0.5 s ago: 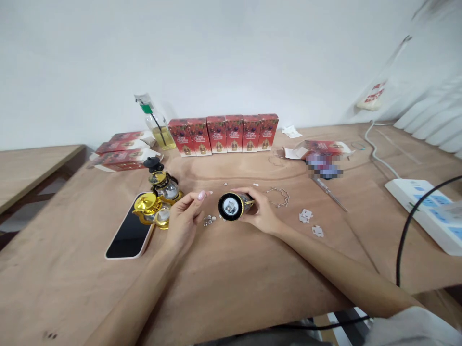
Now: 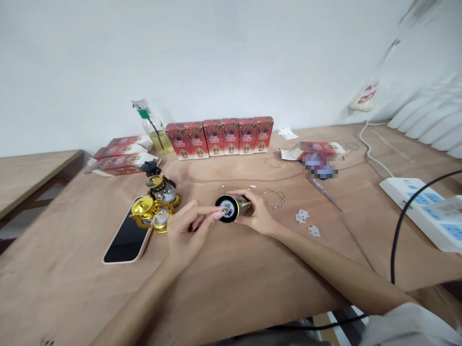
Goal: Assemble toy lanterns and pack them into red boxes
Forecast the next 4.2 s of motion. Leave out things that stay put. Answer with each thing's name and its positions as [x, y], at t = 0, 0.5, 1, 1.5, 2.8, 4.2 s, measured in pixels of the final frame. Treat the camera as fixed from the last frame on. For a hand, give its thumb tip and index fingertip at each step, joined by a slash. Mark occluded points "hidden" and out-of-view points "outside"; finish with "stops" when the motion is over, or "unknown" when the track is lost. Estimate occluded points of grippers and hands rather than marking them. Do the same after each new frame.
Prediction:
bronze toy lantern: [231, 208] [235, 204] [237, 202] [237, 201] [239, 198] [241, 197]
silver button battery: [222, 209] [238, 193] [234, 202] hidden hidden hidden
left hand: [220, 212]/[225, 209] [234, 192]/[236, 189] [227, 205]/[231, 202] [217, 175]/[210, 174] [232, 196]/[237, 196] [233, 195]/[241, 198]

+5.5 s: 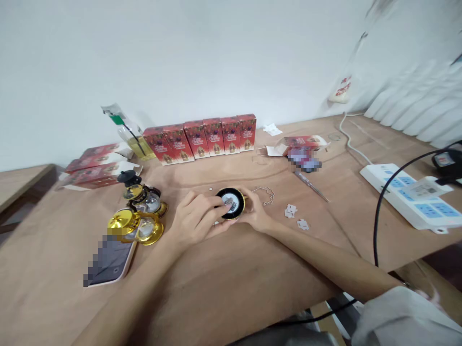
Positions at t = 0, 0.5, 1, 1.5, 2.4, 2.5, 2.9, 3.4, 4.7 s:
bronze toy lantern: [231, 203] [229, 195] [228, 188] [238, 185] [227, 200] [226, 202] [223, 208] [222, 208] [220, 210]
pile of white battery covers: [295, 216] [261, 219] [234, 222] [232, 215] stops
white battery cover: hidden hidden hidden hidden [195, 206] [197, 206] [205, 205] [208, 207] [216, 212]
left hand: [233, 219]/[228, 211] [239, 229]/[240, 229] [234, 229]/[228, 219] [229, 217]/[221, 213] [188, 201]/[194, 196] [191, 201]/[196, 198] [205, 205]/[205, 198] [203, 213]/[206, 211] [215, 204]/[210, 208]

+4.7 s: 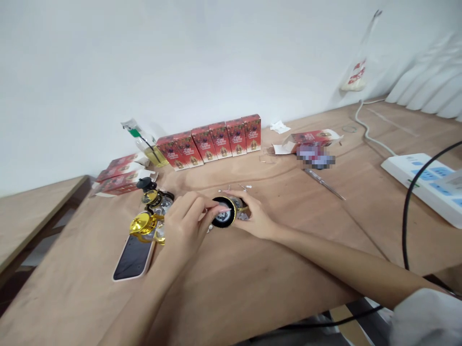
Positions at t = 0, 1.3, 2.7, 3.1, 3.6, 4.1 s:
bronze toy lantern: [227, 211] [227, 210] [199, 205] [199, 208] [196, 207] [192, 214]
small white plastic tab: hidden hidden hidden hidden [248, 186] [237, 193]
left hand: [220, 205]/[216, 209] [223, 205]/[218, 205] [172, 206]/[177, 202] [179, 206]/[188, 198] [178, 210]/[186, 197] [169, 210]/[190, 200]
right hand: [226, 223]/[225, 194] [224, 227]/[225, 196] [251, 181]/[251, 178] [248, 186]/[251, 187] [248, 184]/[252, 187] [240, 192]/[240, 191]

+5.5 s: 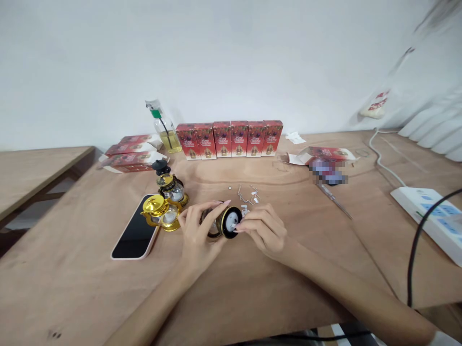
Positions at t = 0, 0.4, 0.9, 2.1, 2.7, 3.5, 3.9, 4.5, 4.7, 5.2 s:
bronze toy lantern: [222, 222] [223, 222] [222, 222] [214, 222] [210, 221] [206, 214] [205, 214] [214, 213] stops
thin wire lantern handle: hidden hidden hidden hidden [252, 188] [256, 183] [254, 184] [246, 206] stops
left hand: [231, 224]/[229, 204] [227, 222]/[229, 204] [228, 224]/[231, 204] [222, 225]/[225, 209] [224, 223]/[226, 208] [218, 219]/[220, 198] [219, 220]/[220, 199] [207, 203]/[202, 190] [208, 206]/[202, 190] [205, 205]/[199, 191]
right hand: [244, 225]/[236, 230] [243, 226]/[234, 231] [237, 228]/[234, 234] [247, 204]/[251, 201] [258, 192]/[257, 195] [264, 189]/[257, 181] [267, 185]/[262, 181] [253, 199]/[248, 210] [249, 202]/[248, 213] [248, 203]/[248, 216]

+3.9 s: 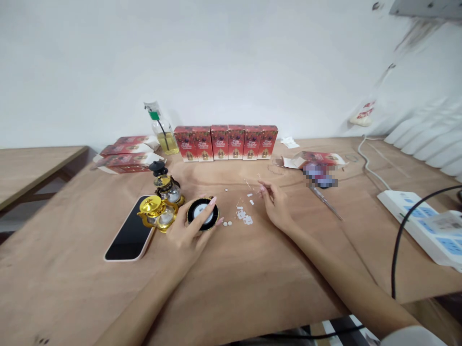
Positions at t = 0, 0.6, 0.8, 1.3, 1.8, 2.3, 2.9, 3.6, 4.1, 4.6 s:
bronze toy lantern: [203, 214] [211, 213] [212, 212] [210, 213] [212, 214] [215, 216] [218, 218] [231, 175] [226, 166] [230, 169]
thin wire lantern handle: [250, 186] [242, 207] [242, 208] [241, 209] [241, 211] [242, 212] [244, 210] [230, 147] hidden hidden
left hand: [216, 221]/[218, 200] [204, 204]/[200, 191] [205, 207]/[199, 192] [202, 206]/[196, 193] [204, 207]/[199, 192] [208, 210]/[201, 193] [214, 216]/[202, 200] [227, 206]/[219, 184] [118, 155]/[106, 143] [142, 174]/[133, 163]
right hand: [262, 188]/[257, 184] [249, 200]/[244, 211] [245, 203]/[244, 214] [244, 204]/[244, 217] [244, 206]/[243, 219] [242, 208]/[243, 221] [242, 206]/[244, 219] [223, 138]/[225, 139] [223, 174]/[222, 170] [235, 209]/[227, 207]

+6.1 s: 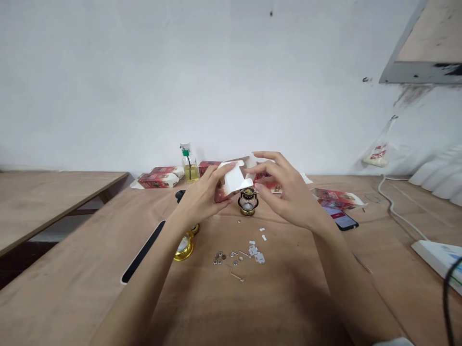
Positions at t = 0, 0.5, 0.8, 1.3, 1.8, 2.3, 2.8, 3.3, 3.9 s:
red cardboard lantern box: [232, 179] [232, 183] [233, 181] [234, 183] [232, 196] [231, 192] [233, 193] [234, 198] [234, 201]
left hand: [234, 197]/[236, 165] [237, 199]/[229, 165] [237, 197]/[236, 171] [239, 193]/[235, 183] [236, 187]/[231, 168] [238, 187]/[236, 173] [238, 193]/[237, 184] [252, 214]/[235, 178] [255, 225]/[234, 185]
right hand: [258, 186]/[246, 179] [250, 185]/[256, 186] [248, 182]/[252, 186] [255, 172]/[256, 172] [251, 166]/[243, 165] [245, 175]/[239, 172] [247, 176]/[249, 177] [243, 193]/[254, 183] [244, 185]/[228, 180]

